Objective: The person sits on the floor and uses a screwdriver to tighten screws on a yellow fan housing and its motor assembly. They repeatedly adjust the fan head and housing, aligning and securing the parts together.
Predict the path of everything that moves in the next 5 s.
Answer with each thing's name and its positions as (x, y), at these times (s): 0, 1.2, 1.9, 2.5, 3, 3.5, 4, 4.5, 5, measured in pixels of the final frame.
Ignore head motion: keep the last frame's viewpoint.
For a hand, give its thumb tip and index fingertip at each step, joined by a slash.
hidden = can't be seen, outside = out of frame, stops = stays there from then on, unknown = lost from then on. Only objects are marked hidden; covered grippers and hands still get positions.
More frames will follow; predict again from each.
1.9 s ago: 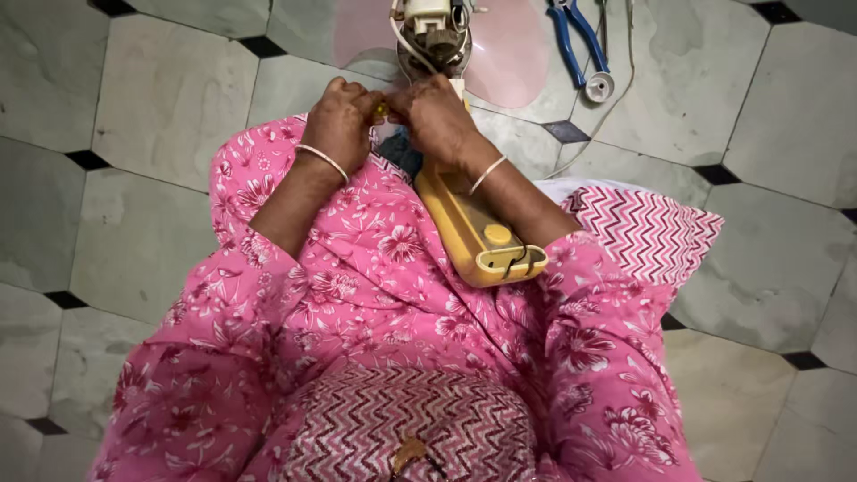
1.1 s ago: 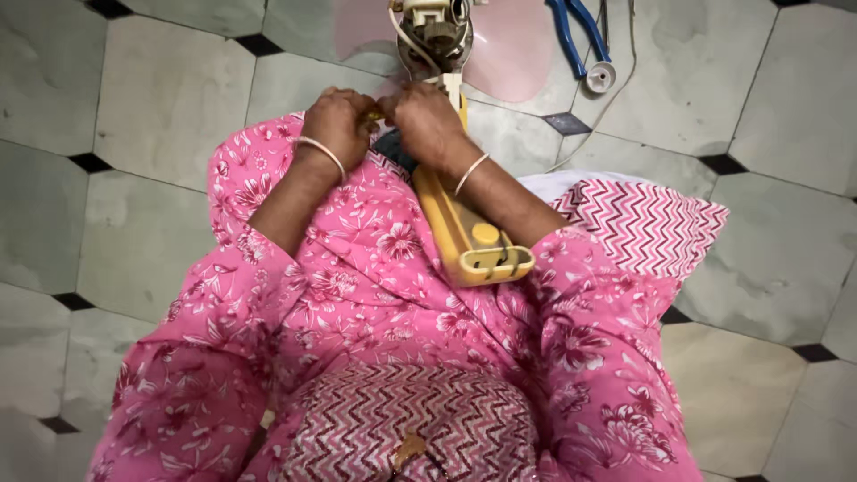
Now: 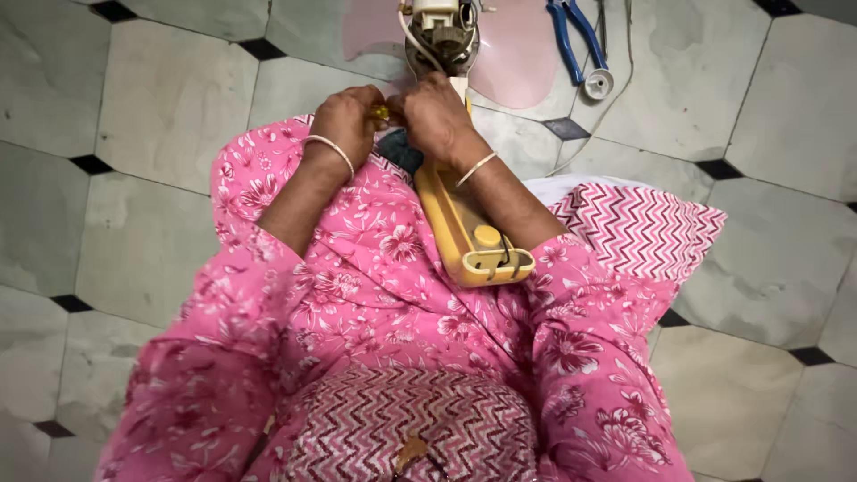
yellow fan housing with attached motor and pink blades: (461, 225) (447, 226) (460, 202) (431, 201) (439, 201) (450, 202) (452, 202) (451, 200) (447, 207)
yellow-handled screwdriver: (380, 112) (380, 120) (409, 98) (385, 100) (385, 85) (409, 95) (425, 95) (428, 95) (417, 80)
left hand: (371, 115)/(377, 99) (379, 113)/(377, 123) (385, 100)/(389, 91) (374, 82)/(359, 102) (377, 73)/(372, 84) (407, 93)/(397, 86) (424, 91)/(410, 85) (424, 93)/(410, 81) (431, 86)/(414, 71)
right hand: (409, 122)/(394, 116) (412, 121)/(400, 123) (488, 110)/(482, 113) (472, 114)/(464, 113) (467, 116)/(466, 113) (448, 135)/(450, 116) (443, 138)/(452, 116) (443, 136)/(451, 117) (433, 103)/(420, 54)

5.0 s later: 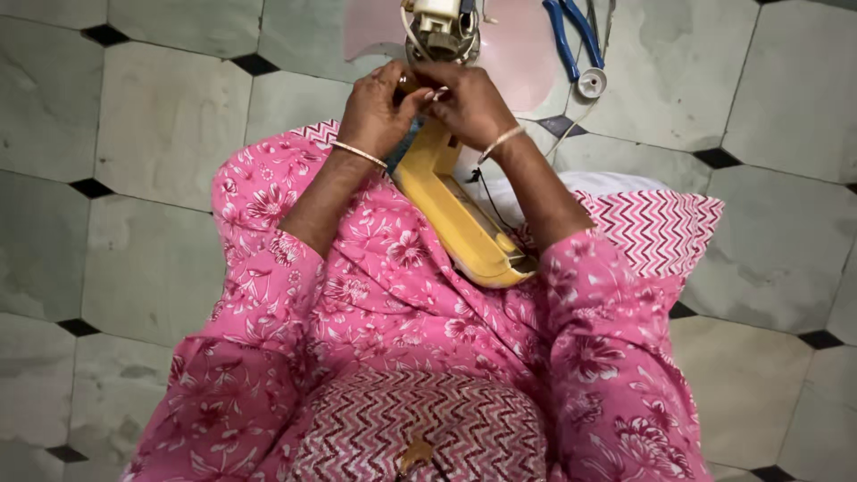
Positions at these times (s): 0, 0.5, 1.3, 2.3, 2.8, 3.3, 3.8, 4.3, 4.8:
yellow fan housing with attached motor and pink blades: (449, 212) (447, 213) (454, 210) (457, 209) (456, 210) (463, 218) (397, 166) (373, 160) (371, 155)
yellow-handled screwdriver: (412, 88) (390, 93) (396, 98) (404, 95) (413, 92) (555, 64) (541, 61) (497, 79) (505, 73)
left hand: (427, 93)/(409, 80) (408, 97)/(386, 81) (397, 105)/(387, 97) (397, 97)/(406, 85) (408, 100)/(401, 63) (470, 167)/(424, 117) (439, 145)/(448, 145) (411, 136)/(428, 140) (415, 134)/(434, 139)
right hand: (430, 110)/(415, 63) (410, 106)/(393, 27) (403, 111)/(368, 27) (418, 103)/(385, 20) (409, 107)/(392, 21) (577, 43)/(586, 37) (556, 52)/(562, 34) (505, 63)/(509, 49) (522, 57)/(526, 44)

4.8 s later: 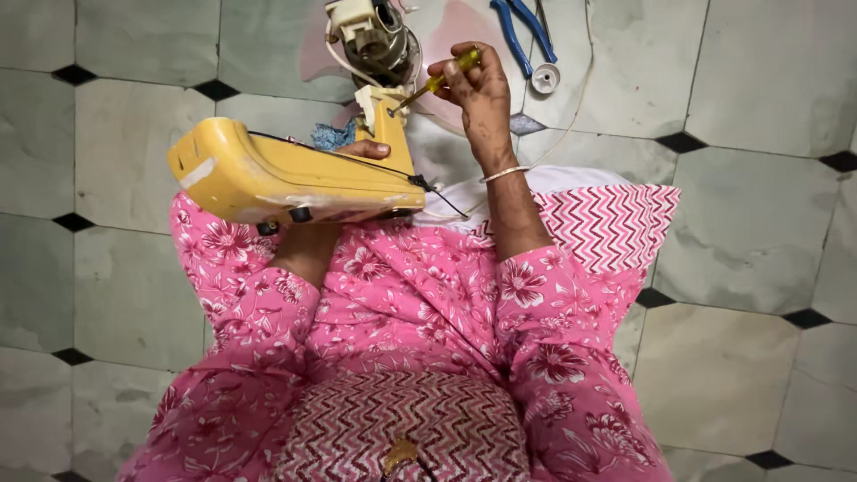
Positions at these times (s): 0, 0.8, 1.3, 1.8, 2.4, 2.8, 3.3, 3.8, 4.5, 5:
yellow fan housing with attached motor and pink blades: (315, 174) (316, 169) (315, 169) (324, 169) (337, 128) (346, 101) (399, 106) (470, 81) (502, 95) (501, 94)
yellow-handled screwdriver: (439, 80) (435, 122) (421, 117) (431, 128) (428, 120) (422, 95) (458, 88) hidden hidden hidden
left hand: (354, 149)/(379, 151) (355, 141)/(383, 145) (353, 136)/(384, 140) (353, 132)/(385, 139) (359, 117)/(394, 125) (342, 107)/(379, 113) (368, 120)/(403, 126) (426, 171)/(413, 122) (410, 129)/(416, 129) (412, 112)/(423, 110)
right hand: (452, 64)/(457, 50) (429, 131)/(425, 127) (410, 125)/(409, 114) (430, 128)/(430, 129) (417, 127)/(422, 122) (418, 111)/(419, 90) (398, 99)/(462, 40) (445, 89)/(536, 19) (508, 69)/(564, 8) (504, 67)/(540, 5)

